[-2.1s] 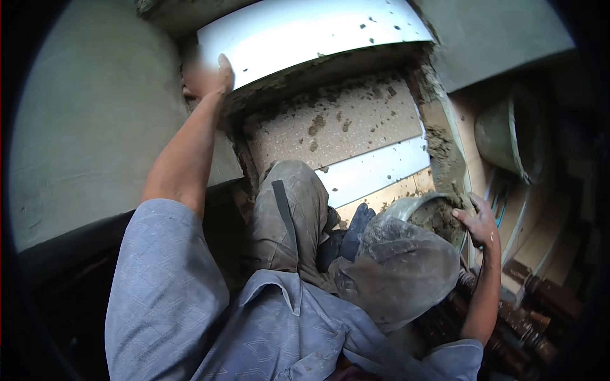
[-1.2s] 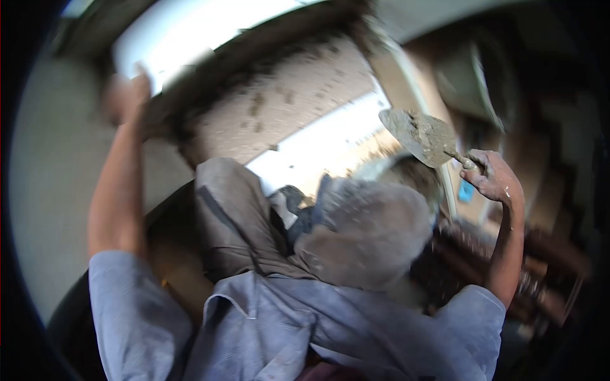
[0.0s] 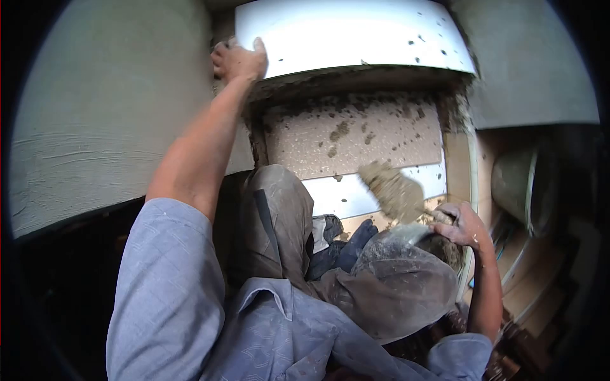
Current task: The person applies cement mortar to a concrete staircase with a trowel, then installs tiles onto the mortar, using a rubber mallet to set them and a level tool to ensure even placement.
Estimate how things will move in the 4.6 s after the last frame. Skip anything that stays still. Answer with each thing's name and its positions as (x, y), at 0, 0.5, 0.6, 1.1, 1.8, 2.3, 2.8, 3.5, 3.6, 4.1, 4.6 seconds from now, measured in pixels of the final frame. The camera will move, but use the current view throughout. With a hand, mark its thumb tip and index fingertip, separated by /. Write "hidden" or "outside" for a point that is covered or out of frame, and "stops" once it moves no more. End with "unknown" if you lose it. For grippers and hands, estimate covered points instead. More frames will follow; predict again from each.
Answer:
pointed steel trowel: (399, 195) (342, 119) (343, 122) (342, 85) (324, 91) (305, 103) (314, 114) (331, 97) (340, 85) (364, 85) (291, 111)
right hand: (434, 228)/(438, 217) (387, 129)/(394, 123) (376, 147)/(382, 135) (371, 109)/(377, 101) (354, 116)/(355, 107) (330, 116)/(327, 107) (344, 132)/(343, 120) (360, 114)/(361, 105) (366, 107)/(374, 98) (394, 100)/(402, 92) (328, 122)/(328, 112)

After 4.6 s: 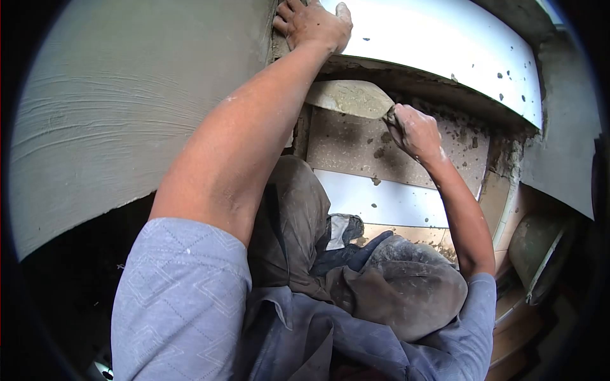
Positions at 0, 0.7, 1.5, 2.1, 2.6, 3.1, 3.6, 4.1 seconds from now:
pointed steel trowel: (356, 100) (357, 91) (362, 96) (364, 96) (387, 105) (434, 105) (435, 101) (446, 110)
right hand: (393, 126)/(396, 115) (380, 119)/(384, 106) (390, 121)/(388, 110) (395, 117)/(391, 109) (416, 131)/(420, 122) (456, 133)/(461, 131) (464, 129)/(466, 124) (465, 129)/(469, 123)

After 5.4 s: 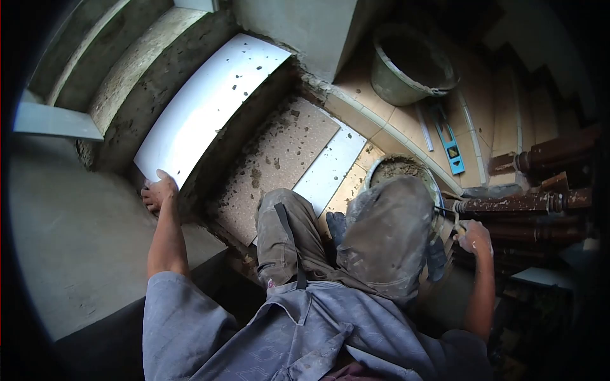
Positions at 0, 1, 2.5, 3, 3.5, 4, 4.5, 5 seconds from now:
left hand: (159, 171)/(145, 183) (162, 175)/(147, 185) (190, 191)/(178, 190) (175, 203)/(170, 209) stops
right hand: (456, 239)/(461, 225) (385, 100)/(393, 74) (288, 53)/(288, 63) stops

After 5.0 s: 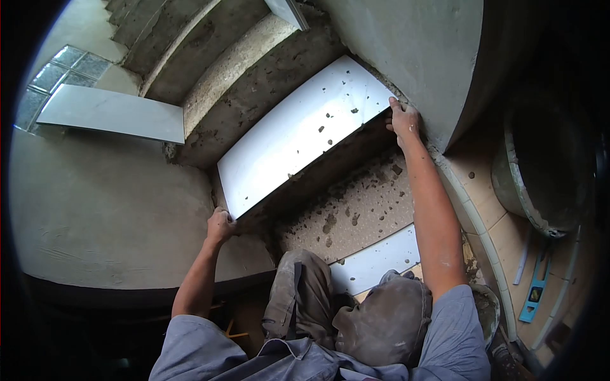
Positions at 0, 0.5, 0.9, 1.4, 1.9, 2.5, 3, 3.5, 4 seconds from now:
white riser tile with brown patterned back: (351, 213) (351, 213) (351, 213) (351, 213) (351, 213) (351, 213) (347, 222) (350, 243) (348, 241)
left hand: (233, 221)/(229, 222) (233, 223)/(229, 221) (234, 223)/(230, 221) (231, 222)/(230, 220) (227, 222)/(229, 219) (243, 234)/(230, 225) (295, 268)/(291, 272) (281, 286)/(282, 283) (148, 270)/(128, 281)
right hand: (390, 99)/(391, 105) (412, 193)/(422, 181) (391, 187)/(397, 168) (385, 194)/(386, 192) (442, 313)/(445, 299) (429, 247)/(435, 233) (420, 198)/(433, 187) (423, 197)/(427, 188) (400, 152)/(404, 146)

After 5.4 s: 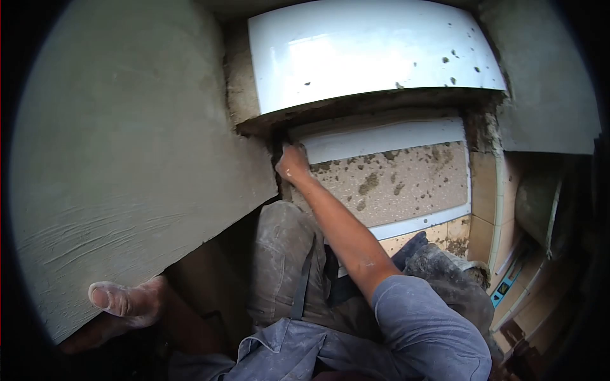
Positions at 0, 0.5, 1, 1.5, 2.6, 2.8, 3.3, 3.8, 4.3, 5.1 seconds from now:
white riser tile with brown patterned back: (381, 186) (381, 186) (381, 186) (381, 186) (385, 185) (392, 165) (406, 136) (395, 110) (411, 110) (407, 109)
right hand: (282, 158)/(287, 143) (344, 153)/(342, 144) (414, 156)/(431, 141) (315, 196)/(315, 173) (460, 189)/(466, 184) (470, 175)/(474, 169) (488, 125)/(494, 121) (486, 95)/(495, 93) (487, 103)/(499, 97) (482, 108)/(493, 96)

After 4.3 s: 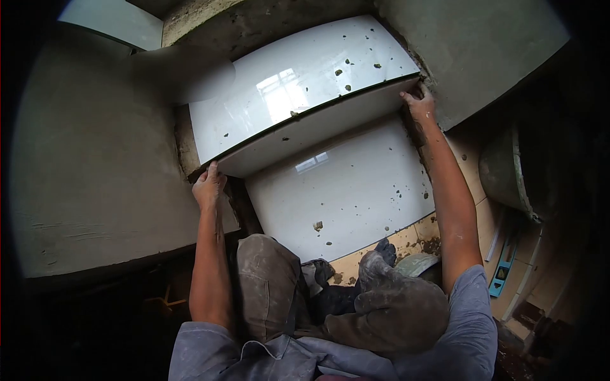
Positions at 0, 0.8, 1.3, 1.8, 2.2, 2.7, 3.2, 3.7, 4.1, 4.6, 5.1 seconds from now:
white riser tile with brown patterned back: (315, 127) (316, 127) (304, 135) (309, 135) (315, 135) (313, 132) (316, 127) (314, 128) (306, 121) (301, 120) (302, 124)
left hand: (215, 162)/(215, 171) (210, 165)/(212, 167) (212, 164)/(213, 171) (213, 163)/(212, 172) (215, 162)/(211, 174) (216, 161)/(217, 166) (211, 165)/(213, 177) (209, 169)/(209, 172) (204, 168)/(205, 169) stops
right hand: (401, 92)/(417, 81) (407, 100)/(418, 84) (403, 119)/(404, 103) (273, 326)/(268, 303) (340, 263)/(333, 253) (476, 238)/(486, 221) (451, 194)/(466, 164) (458, 190)/(470, 167) stops

